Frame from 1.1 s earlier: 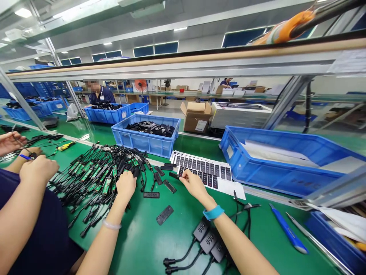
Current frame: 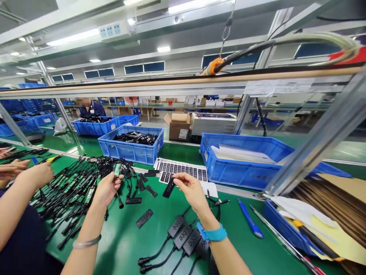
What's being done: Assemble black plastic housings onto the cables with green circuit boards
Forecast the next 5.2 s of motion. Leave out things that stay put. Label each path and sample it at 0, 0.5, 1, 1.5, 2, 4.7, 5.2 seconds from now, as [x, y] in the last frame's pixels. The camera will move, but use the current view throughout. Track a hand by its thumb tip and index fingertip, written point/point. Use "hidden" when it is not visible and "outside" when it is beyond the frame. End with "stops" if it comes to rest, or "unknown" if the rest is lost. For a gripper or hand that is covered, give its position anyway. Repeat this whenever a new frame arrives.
black plastic housing cover: [169, 188] [188, 196] [199, 197] [197, 194] [183, 196] hidden hidden
cable with green circuit board: [117, 170] [179, 195] [197, 197] [196, 195] [183, 196] hidden hidden
left hand: [116, 173]/[119, 175] [194, 215]/[189, 200] [221, 217]/[203, 196] [213, 210]/[200, 195] [185, 210]/[180, 203] unknown
right hand: [173, 179]/[173, 178] [189, 181]/[188, 181] [208, 184]/[203, 183] [208, 183]/[193, 175] [200, 170]/[191, 169] [227, 205]/[222, 206] [226, 204]/[222, 207]

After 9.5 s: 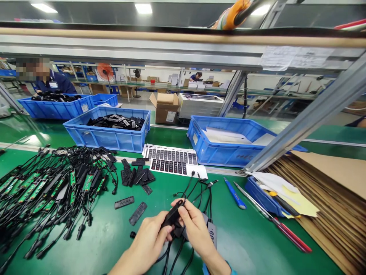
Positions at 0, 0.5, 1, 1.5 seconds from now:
black plastic housing cover: [173, 215] [186, 225] [180, 214] hidden
cable with green circuit board: [172, 215] [186, 226] [180, 215] hidden
left hand: [170, 226]/[176, 226] [185, 244]/[184, 222] [123, 171]/[122, 168] [132, 171]/[133, 168]
right hand: [179, 205]/[172, 204] [208, 185]/[213, 182] [187, 188]/[186, 181] [165, 200]/[160, 198]

